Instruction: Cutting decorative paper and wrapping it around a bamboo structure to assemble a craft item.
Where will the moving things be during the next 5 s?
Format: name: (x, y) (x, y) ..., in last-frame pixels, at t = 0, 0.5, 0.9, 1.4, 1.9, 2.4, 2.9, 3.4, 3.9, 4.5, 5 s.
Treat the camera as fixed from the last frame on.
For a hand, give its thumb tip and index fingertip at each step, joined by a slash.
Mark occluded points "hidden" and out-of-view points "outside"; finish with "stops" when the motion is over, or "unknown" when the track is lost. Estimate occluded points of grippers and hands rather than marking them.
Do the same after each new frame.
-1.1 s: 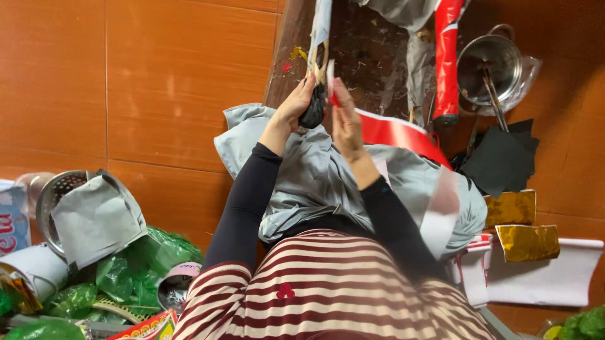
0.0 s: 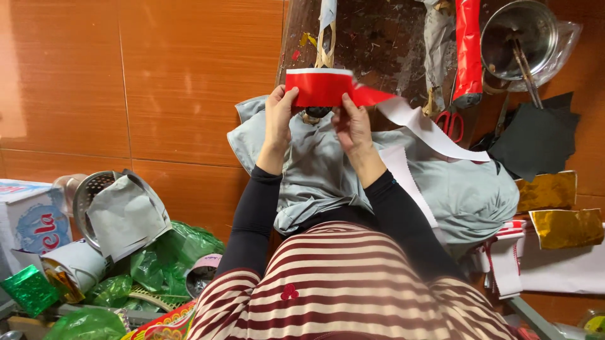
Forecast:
red paper strip with white backing: (345, 91) (359, 86) (356, 85) (363, 90) (356, 91) (298, 62) (294, 63) (261, 21) (346, 73) (369, 115) (312, 89)
left hand: (295, 87)/(298, 90) (307, 89)/(302, 84) (324, 93)/(310, 74) (332, 100)/(313, 75) (315, 92)/(317, 76) (267, 80)/(243, 68) (297, 103)/(300, 101) (304, 21)/(302, 6) (328, 83)/(313, 67) (317, 88)/(308, 80) (313, 83)/(273, 46)
right hand: (346, 95)/(341, 100) (345, 89)/(344, 88) (344, 89)/(344, 85) (347, 99)/(340, 110) (324, 62)/(307, 85) (329, 71)/(306, 73) (326, 69)/(300, 71) (318, 74)/(307, 81) (336, 79)/(331, 84) (307, 67)/(309, 71) (309, 65)/(302, 67)

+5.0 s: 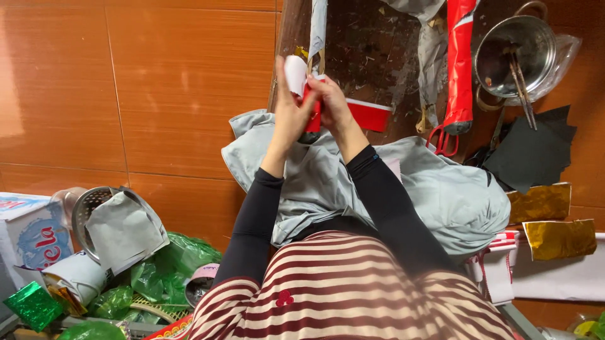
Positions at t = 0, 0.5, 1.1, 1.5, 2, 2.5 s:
red paper strip with white backing: (314, 98) (325, 70) (348, 81) (294, 75) outside (375, 51)
left hand: (316, 93)/(277, 56) (361, 70)/(382, 25) (319, 87)/(301, 68) (327, 107)/(306, 64) (328, 15)/outside (318, 74)/(304, 55)
right hand: (311, 75)/(305, 76) (324, 91)/(332, 72) (339, 84)/(328, 99) (316, 55)/(303, 67) (304, 71)/(335, 36) (330, 70)/(324, 75)

